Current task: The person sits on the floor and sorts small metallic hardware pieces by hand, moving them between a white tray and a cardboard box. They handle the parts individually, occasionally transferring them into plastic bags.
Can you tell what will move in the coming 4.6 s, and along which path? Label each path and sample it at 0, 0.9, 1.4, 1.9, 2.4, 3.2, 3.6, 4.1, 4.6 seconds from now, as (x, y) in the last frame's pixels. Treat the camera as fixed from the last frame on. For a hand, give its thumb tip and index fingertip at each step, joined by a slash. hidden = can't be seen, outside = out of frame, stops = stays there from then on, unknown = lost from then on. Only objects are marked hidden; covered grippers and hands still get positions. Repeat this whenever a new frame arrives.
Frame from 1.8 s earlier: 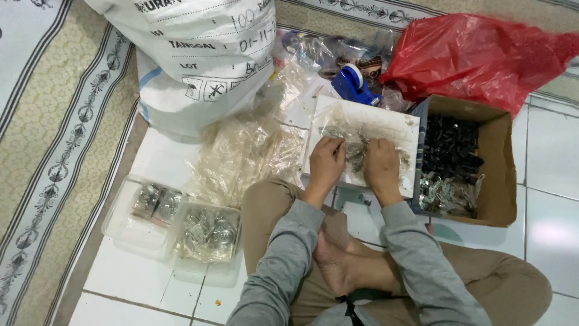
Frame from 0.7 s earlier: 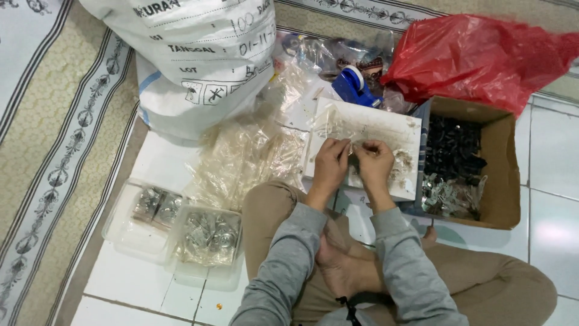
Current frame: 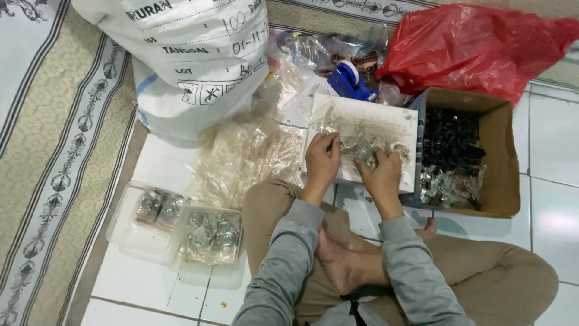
left hand: (337, 138)/(338, 135) (340, 145)/(336, 136) (340, 150)/(337, 138) (332, 144)/(332, 135) (336, 144)/(335, 137) stops
right hand: (359, 161)/(378, 149) (374, 160)/(381, 153) (368, 160)/(367, 150) (359, 155)/(379, 144) (361, 149)/(364, 146) (359, 157)/(356, 156) (373, 150)/(376, 139) (365, 148)/(366, 146) (377, 143)/(374, 136)

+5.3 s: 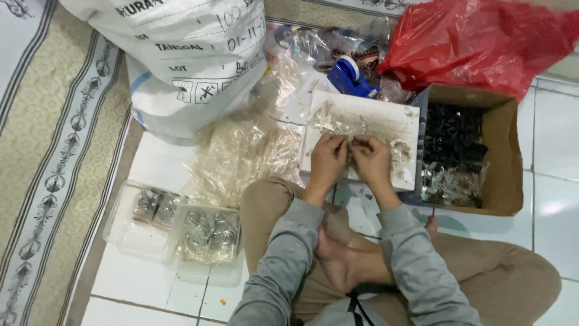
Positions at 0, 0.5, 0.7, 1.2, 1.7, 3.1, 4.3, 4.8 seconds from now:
left hand: (347, 141)/(347, 138) (337, 136)/(339, 133) (342, 141)/(344, 138) (340, 141)/(342, 138) (340, 141)/(340, 137) (333, 138)/(335, 136) (339, 142)/(340, 138) (339, 142)/(341, 138)
right hand: (353, 148)/(356, 135) (368, 158)/(388, 150) (374, 154)/(380, 149) (374, 153)/(376, 150) (378, 154)/(381, 150) (373, 133)/(373, 131) (365, 156)/(373, 152) (363, 161)/(375, 151)

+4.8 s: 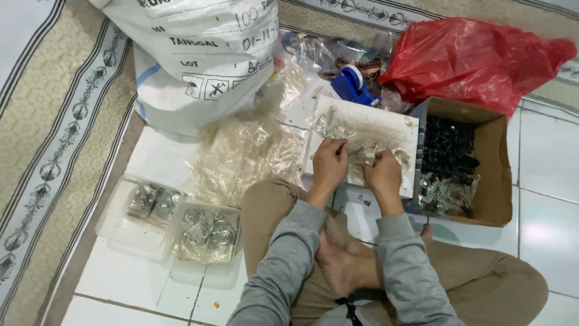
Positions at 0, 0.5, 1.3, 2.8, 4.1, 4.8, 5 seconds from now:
clear plastic bag of metal parts: (333, 127) (332, 128) (332, 128) (352, 141) (359, 144) (367, 138) (364, 139)
left hand: (346, 145)/(347, 141) (346, 146)/(346, 143) (346, 146)/(347, 143) (344, 172)/(347, 166) (348, 186)/(355, 161) (370, 188)/(359, 148) (351, 173)/(349, 168)
right hand: (366, 165)/(377, 157) (364, 167)/(365, 162) (358, 172)/(360, 168) (364, 169)/(362, 164) (367, 183)/(360, 179) (371, 172)/(372, 167) (368, 175)/(372, 171)

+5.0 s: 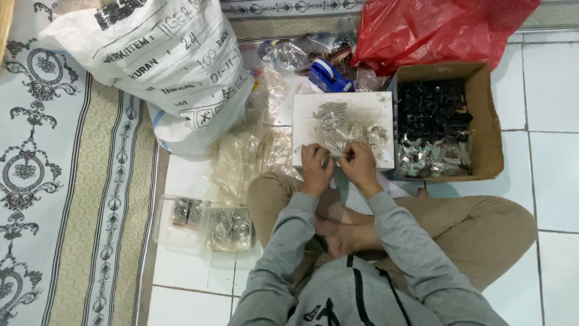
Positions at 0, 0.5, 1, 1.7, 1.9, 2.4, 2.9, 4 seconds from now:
left hand: (331, 158)/(328, 154) (332, 158)/(333, 155) (330, 161)/(334, 152) (329, 170)/(333, 156) (329, 166)/(335, 156) (331, 162)/(331, 161) (333, 165)/(332, 156) (350, 152)/(343, 135)
right hand: (343, 157)/(346, 152) (347, 154)/(346, 148) (351, 158)/(350, 152) (352, 168)/(346, 151) (345, 179)/(343, 158) (350, 157)/(345, 154) (346, 164)/(346, 153) (360, 105)/(360, 102)

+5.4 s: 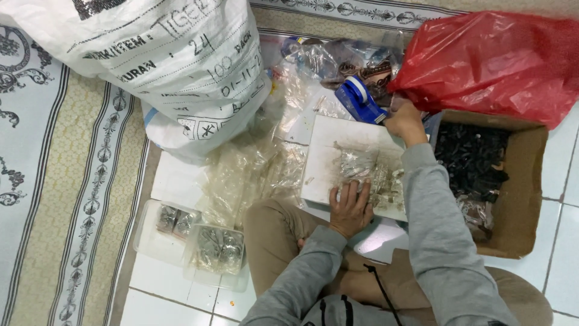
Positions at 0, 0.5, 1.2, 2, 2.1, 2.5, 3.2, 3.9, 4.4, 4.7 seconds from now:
clear plastic bag of metal parts: (356, 168) (358, 166) (360, 163) (363, 162) (363, 161) (361, 176) (365, 177) (362, 182) (358, 178) (285, 211)
left hand: (369, 205)/(368, 181) (369, 204)/(370, 181) (368, 207)/(365, 189) (364, 193)/(364, 193) (365, 191)/(365, 191) (343, 170)/(350, 167) (367, 198)/(368, 175) (365, 209)/(365, 183) (336, 197)/(335, 186) (263, 250)/(240, 227)
right hand: (383, 121)/(392, 111) (386, 141)/(384, 136) (366, 179)/(374, 169) (381, 189)/(392, 169) (380, 193)/(392, 161) (388, 195)/(388, 192) (377, 202)/(383, 178) (366, 202)/(376, 179) (369, 187)/(368, 185) (290, 216)/(292, 212)

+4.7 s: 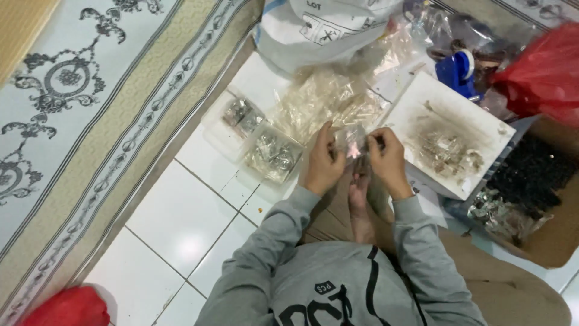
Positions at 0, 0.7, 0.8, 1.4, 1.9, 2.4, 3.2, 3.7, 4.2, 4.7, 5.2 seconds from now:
clear plastic bag of metal parts: (351, 144) (272, 160) (270, 166) (278, 156) stops
handful of shiny metal pieces: hidden hidden hidden hidden hidden hidden (480, 191) (438, 142) (452, 151) (452, 146) (452, 146)
left hand: (342, 152)/(331, 123) (287, 189)/(283, 169) (297, 181)/(297, 165) (509, 212)/(519, 211) (494, 193)/(481, 192) (497, 192)/(490, 192) (505, 191)/(511, 191) (459, 145)/(461, 139) (476, 157)/(486, 149) (463, 218)/(465, 214) (512, 195)/(512, 191)
right hand: (371, 138)/(372, 136) (294, 186)/(296, 178) (309, 187)/(305, 181) (504, 225)/(507, 221) (488, 208)/(492, 201) (448, 202)/(452, 197) (509, 196)/(506, 194) (452, 148)/(455, 141) (502, 199)/(505, 192) (479, 203)/(473, 202) (454, 195)/(447, 194)

